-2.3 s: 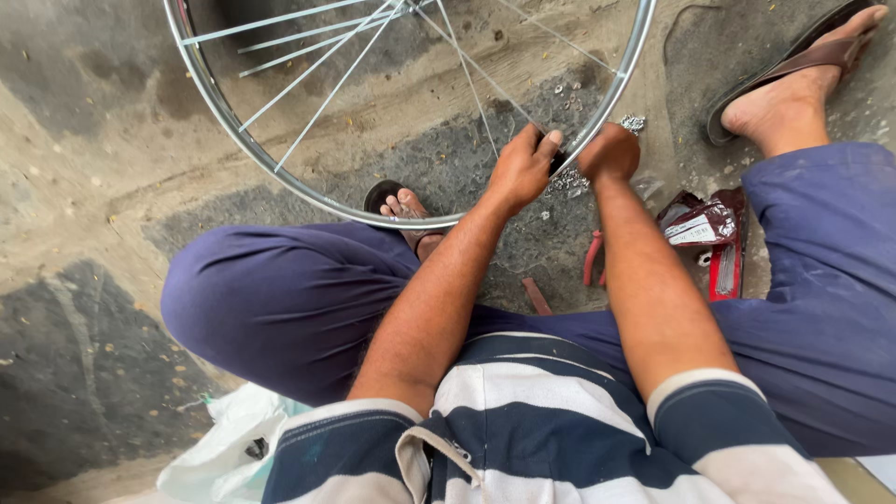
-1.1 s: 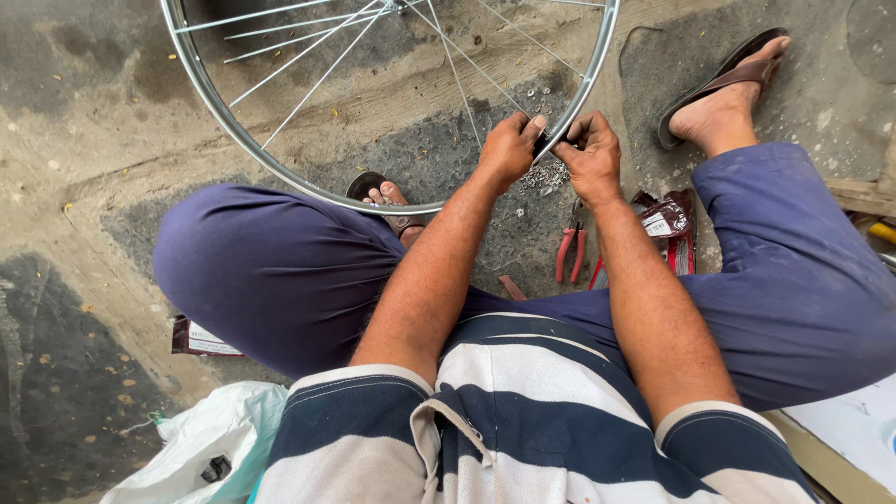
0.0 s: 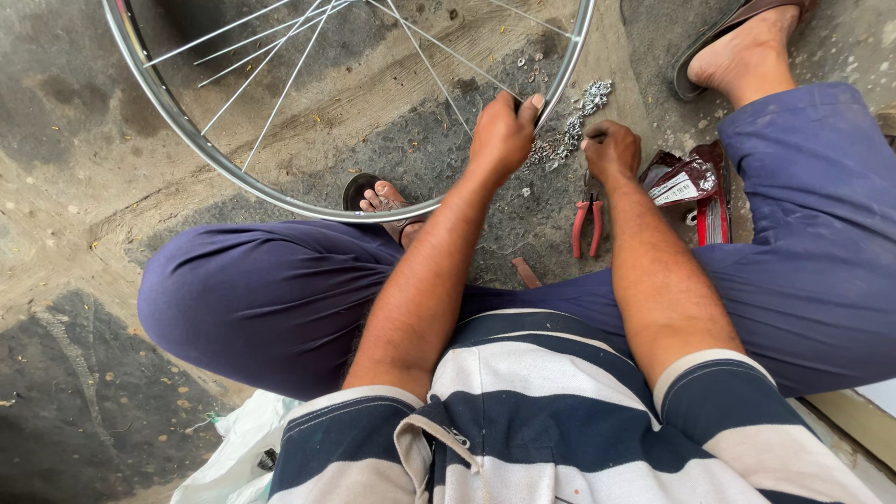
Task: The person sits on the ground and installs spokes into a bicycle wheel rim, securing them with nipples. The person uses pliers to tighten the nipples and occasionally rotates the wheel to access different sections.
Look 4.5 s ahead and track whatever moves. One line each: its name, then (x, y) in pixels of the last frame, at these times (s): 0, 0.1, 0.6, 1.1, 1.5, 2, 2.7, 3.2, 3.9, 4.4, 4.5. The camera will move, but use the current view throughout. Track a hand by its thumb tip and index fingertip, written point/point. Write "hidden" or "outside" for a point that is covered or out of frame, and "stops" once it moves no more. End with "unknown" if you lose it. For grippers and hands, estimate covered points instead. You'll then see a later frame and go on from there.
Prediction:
partly laced silver bicycle wheel: (357, 42) (354, 44) (351, 44) (361, 42) (355, 46) (358, 45) (357, 14) (354, 13) (352, 21) (366, 28) (367, 37)
left hand: (536, 102)/(519, 119) (540, 99)/(524, 102) (533, 104)/(511, 124) (536, 105)/(515, 119) (542, 98)/(533, 98) (543, 99)/(522, 122) (553, 103)/(553, 105) (555, 115)/(561, 110) (562, 121)/(566, 110) (512, 91)/(494, 73) (486, 90)/(429, 64)
right hand: (583, 143)/(587, 135) (579, 141)/(579, 134) (572, 138)/(573, 131) (566, 141)/(563, 139) (576, 132)/(575, 126) (553, 151)/(558, 145) (585, 100)/(586, 96) (572, 117)/(576, 109) (569, 119)/(573, 116) (582, 92)/(582, 78) (586, 84)/(590, 67)

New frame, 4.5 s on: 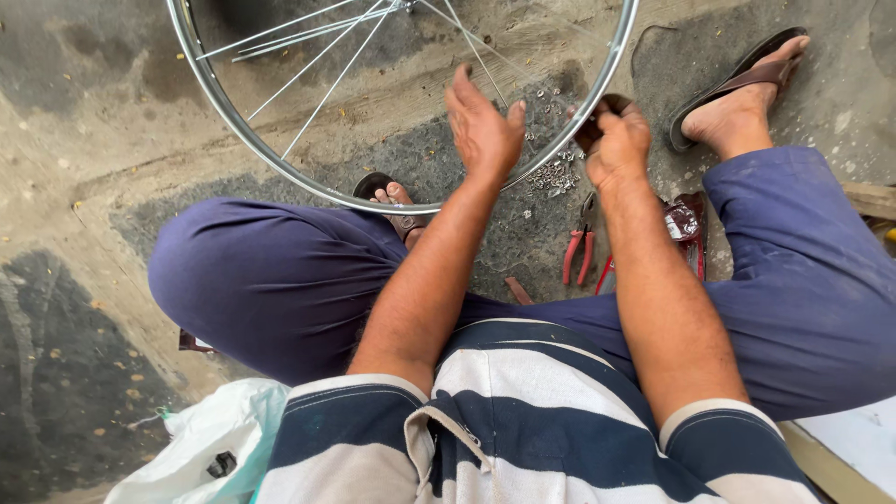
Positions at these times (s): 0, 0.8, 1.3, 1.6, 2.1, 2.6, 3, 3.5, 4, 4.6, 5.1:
partly laced silver bicycle wheel: (402, 39) (395, 60) (394, 54) (397, 33) outside (399, 2) (397, 42) (390, 44) (388, 48) (389, 49) outside
left hand: (515, 99)/(466, 68) (548, 119)/(545, 134) (547, 117)/(543, 133) (551, 124)/(551, 124) (563, 120)/(557, 124) (566, 121)/(559, 127) (560, 114)/(542, 134) (555, 113)/(545, 123) (550, 110)/(533, 126) (545, 126)/(539, 132) (531, 108)/(527, 114)
right hand: (597, 111)/(602, 96) (561, 150)/(584, 136) (557, 141)/(574, 135) (559, 137)/(562, 130) (558, 139)/(566, 133) (560, 144)/(567, 131) (580, 134)/(587, 122) (547, 166)/(549, 156) (557, 158)/(553, 153) (532, 155)/(542, 160) (566, 136)/(567, 133)

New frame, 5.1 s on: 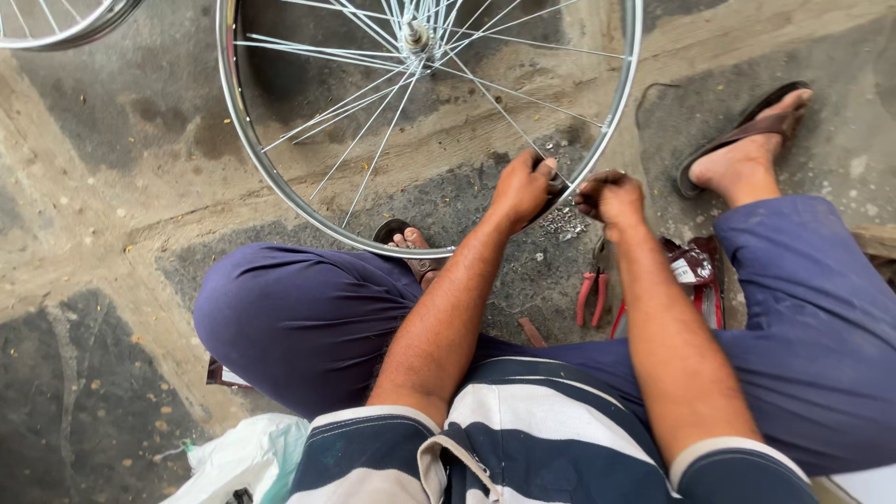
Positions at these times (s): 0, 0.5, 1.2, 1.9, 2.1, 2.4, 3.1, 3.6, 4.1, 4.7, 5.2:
partly laced silver bicycle wheel: (421, 53) (443, 62) (426, 54) (428, 66) (427, 69) (431, 56) (426, 47) (435, 57) (426, 87) (425, 98) (424, 87)
left hand: (551, 161)/(548, 165) (482, 123)/(466, 124) (487, 144)/(483, 151) (394, 49)/(402, 47) (402, 59)/(378, 46) (392, 67)/(385, 76) (501, 156)/(511, 168) (523, 175)/(519, 183) (547, 162)/(544, 171) stops
right hand: (584, 183)/(585, 180) (567, 230)/(563, 220) (519, 213)/(516, 208) (527, 229)/(525, 222) (523, 225)/(520, 219) (533, 211)/(530, 205) (534, 190)/(529, 178) (555, 190)/(553, 181) (562, 195)/(580, 186) (557, 187)/(574, 185) (559, 186)/(569, 181)

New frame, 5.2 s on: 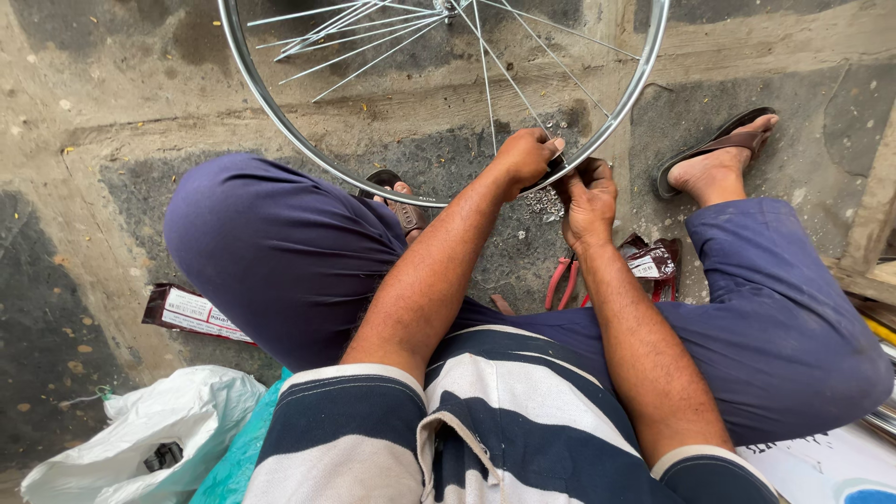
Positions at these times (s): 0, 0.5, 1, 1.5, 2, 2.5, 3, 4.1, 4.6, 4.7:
partly laced silver bicycle wheel: (445, 36) outside (449, 9) (455, 8) (465, 2) (461, 1) (460, 15) (449, 14) (457, 21) (450, 22)
left hand: (562, 141)/(555, 155) (544, 136)/(538, 128) (547, 144)/(535, 149) outside outside outside outside outside outside outside
right hand: (567, 168)/(577, 164) (565, 175)/(574, 162) (566, 179)/(558, 164) (570, 177)/(565, 163) (585, 175)/(580, 163) (578, 175)/(574, 162) (574, 182)/(565, 167) (564, 182)/(553, 166) stops

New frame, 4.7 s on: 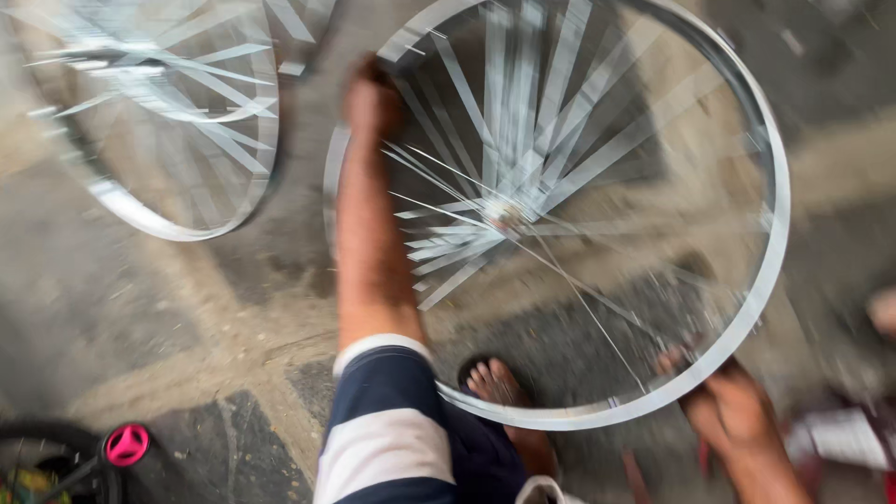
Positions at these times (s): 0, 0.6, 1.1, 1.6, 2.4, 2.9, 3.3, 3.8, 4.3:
partly laced silver bicycle wheel: (526, 213) (537, 261) (552, 265) (529, 253) (536, 255) (533, 258) (536, 262) (541, 266) (542, 282)
left hand: (382, 69)/(375, 50) (708, 388)/(692, 376) (692, 366)/(695, 345) (688, 351)/(697, 325) (699, 365)/(703, 337) (691, 363)/(702, 343) (699, 370)/(705, 344) (702, 344)/(693, 322) (638, 367)/(638, 369)
right hand: (703, 361)/(695, 339) (724, 387)/(724, 355) (710, 373)/(712, 361) (703, 378)/(709, 365) (709, 389)/(715, 375) (702, 390)/(713, 377) (701, 383)/(713, 372) (714, 378)/(709, 364) (711, 379)/(723, 364)

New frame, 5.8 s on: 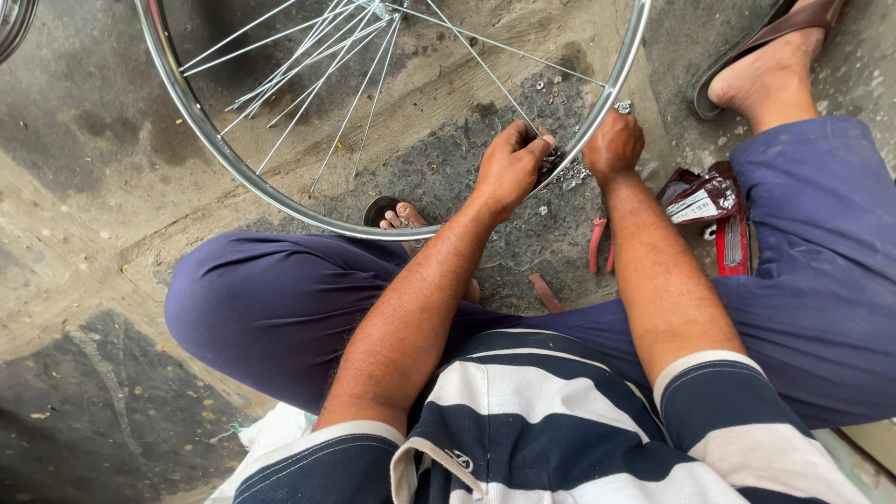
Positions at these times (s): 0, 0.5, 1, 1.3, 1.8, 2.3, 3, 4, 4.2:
partly laced silver bicycle wheel: (392, 45) (388, 51) (385, 51) (381, 61) (379, 68) (382, 67) (374, 22) (373, 11) (373, 6)
left hand: (549, 139)/(544, 147) (547, 134)/(544, 141) (551, 133)/(547, 140) (546, 131)/(546, 139) (543, 135)/(536, 125) (545, 133)/(537, 130) (548, 142)/(527, 122) (536, 125)/(514, 111) (531, 144)/(518, 135)
right hand: (590, 116)/(592, 125) (566, 128)/(578, 131) (610, 147)/(609, 142) (579, 180)/(579, 168) (559, 162)/(580, 151) (560, 159)/(580, 153) (552, 157)/(556, 150) stops

